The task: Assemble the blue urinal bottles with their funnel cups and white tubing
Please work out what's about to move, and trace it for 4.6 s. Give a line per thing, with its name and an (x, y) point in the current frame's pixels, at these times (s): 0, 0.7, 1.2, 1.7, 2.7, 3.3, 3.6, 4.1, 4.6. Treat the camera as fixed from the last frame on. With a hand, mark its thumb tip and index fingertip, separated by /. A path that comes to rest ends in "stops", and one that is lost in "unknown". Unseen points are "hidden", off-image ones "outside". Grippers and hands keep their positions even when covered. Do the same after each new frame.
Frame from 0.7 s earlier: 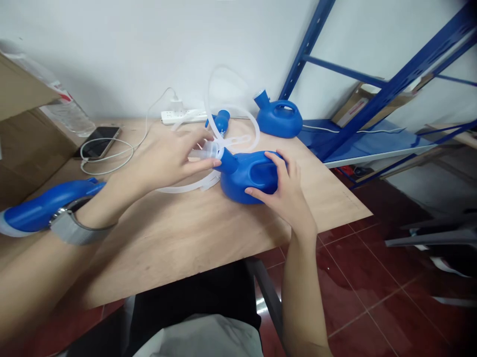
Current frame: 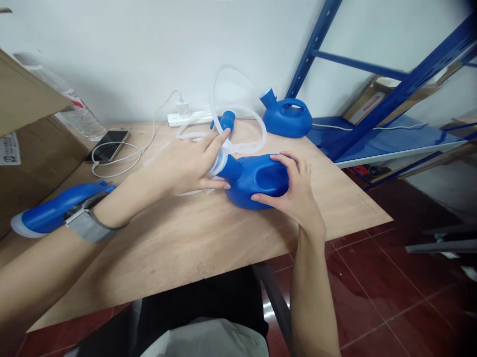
blue urinal bottle: (257, 181) (256, 183) (259, 183) (258, 183) (258, 183) (265, 178) (264, 178) (265, 179) (268, 181)
left hand: (228, 183)/(229, 132) (223, 175)/(225, 146) (233, 186)/(232, 138) (243, 167)/(242, 167) (229, 179)/(235, 164) (227, 179)/(234, 164) (229, 179)/(237, 164) (232, 179)/(241, 167) (232, 181)/(238, 173)
right hand: (249, 195)/(268, 157) (249, 195)/(266, 159) (250, 195)/(268, 158) (250, 196)/(268, 158) (250, 197)/(266, 158) (229, 194)/(242, 159) (229, 183)/(238, 164) (230, 183)/(236, 169) (230, 185)/(235, 172)

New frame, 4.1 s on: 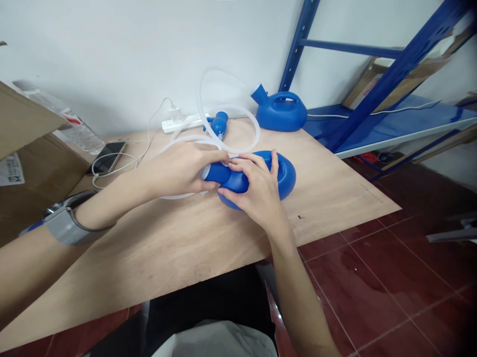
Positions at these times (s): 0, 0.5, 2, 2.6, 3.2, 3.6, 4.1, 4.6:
blue urinal bottle: (255, 178) (257, 179) (259, 179) (274, 177) (290, 172) (280, 169) stops
blue funnel cup with handle: (36, 226) (36, 226) (36, 226) (36, 226) (36, 226) (36, 226) (36, 226) (59, 222)
white tubing with cap: (186, 174) (187, 174) (193, 170) (181, 166) (181, 166) (181, 166) (197, 173) (172, 181)
left hand: (220, 180)/(229, 167) (220, 182)/(226, 173) (219, 183)/(226, 149) (198, 203)/(203, 194) (159, 206)/(165, 196) (141, 208)/(155, 203) (109, 221)/(131, 217) (79, 218)/(73, 201)
right hand: (220, 184)/(224, 170) (219, 186)/(223, 173) (222, 186)/(224, 167) (246, 179)/(245, 161) (263, 169)/(270, 151) (214, 193)/(211, 187) (216, 166)/(214, 150) (209, 178)/(211, 174)

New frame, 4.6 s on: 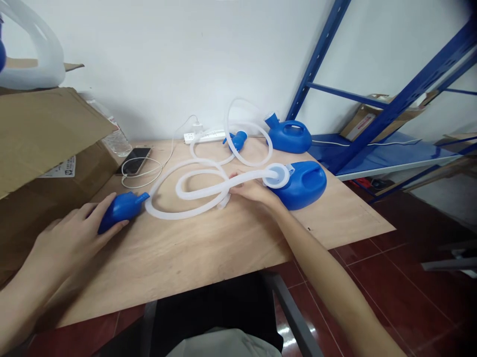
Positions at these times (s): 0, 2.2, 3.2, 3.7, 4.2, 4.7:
blue funnel cup with handle: (113, 212) (194, 208) (169, 183) (154, 169) (155, 186) (157, 190)
white tubing with cap: (205, 186) (215, 177) (208, 159) (211, 156) stops
left hand: (122, 211)/(112, 196) (198, 219)/(203, 192) (178, 186)/(176, 169) (156, 183)/(163, 164) (156, 191)/(169, 191) (155, 195)/(166, 194)
right hand: (229, 187)/(230, 184) (213, 197)/(212, 195) (210, 187)/(217, 182) (210, 183)/(204, 180) (209, 189)/(206, 186) (210, 189)/(206, 185)

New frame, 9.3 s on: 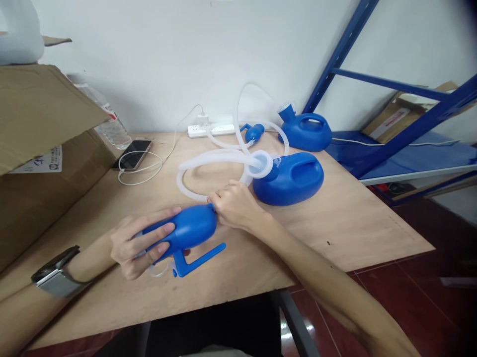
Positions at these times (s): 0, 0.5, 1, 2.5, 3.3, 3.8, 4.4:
blue funnel cup with handle: (181, 229) (169, 202) hidden (167, 204) stops
left hand: (161, 240)/(165, 229) (167, 213)/(153, 191) unknown
right hand: (213, 201)/(215, 204) (216, 191)/(212, 187) (215, 181)/(215, 170) (207, 201)/(205, 185) (212, 189)/(202, 179) (216, 192)/(203, 193) (212, 189)/(203, 172)

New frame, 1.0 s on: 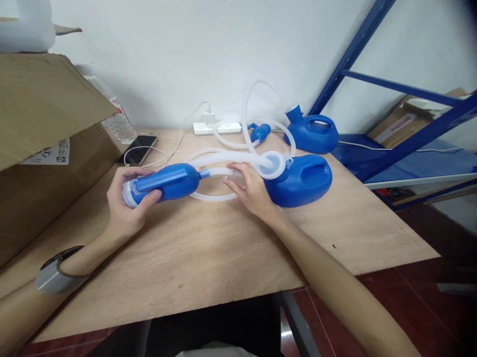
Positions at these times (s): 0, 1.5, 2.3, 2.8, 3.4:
right hand: (223, 180)/(223, 168) (215, 199)/(213, 183) (220, 188)/(210, 177) (223, 190)/(211, 191) (220, 188)/(211, 170)

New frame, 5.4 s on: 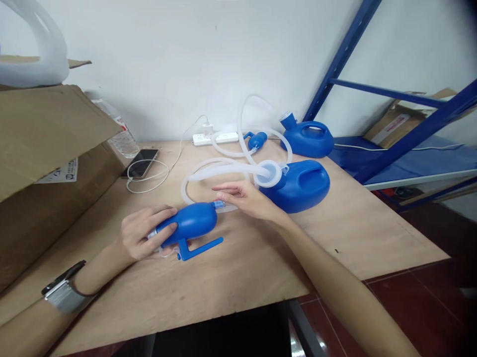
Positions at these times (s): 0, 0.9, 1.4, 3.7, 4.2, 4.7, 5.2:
blue funnel cup with handle: (185, 224) (193, 227) (192, 229) (193, 231) (189, 231) (188, 231) (191, 225)
left hand: (178, 245)/(176, 226) (226, 196)/(224, 197) (227, 200)/(223, 198) (219, 205)/(222, 204) (224, 198)/(221, 199) (220, 186)/(218, 186) (214, 179)/(216, 178)
right hand: (215, 195)/(207, 189) (219, 192)/(222, 175) (223, 186)/(213, 183) unknown

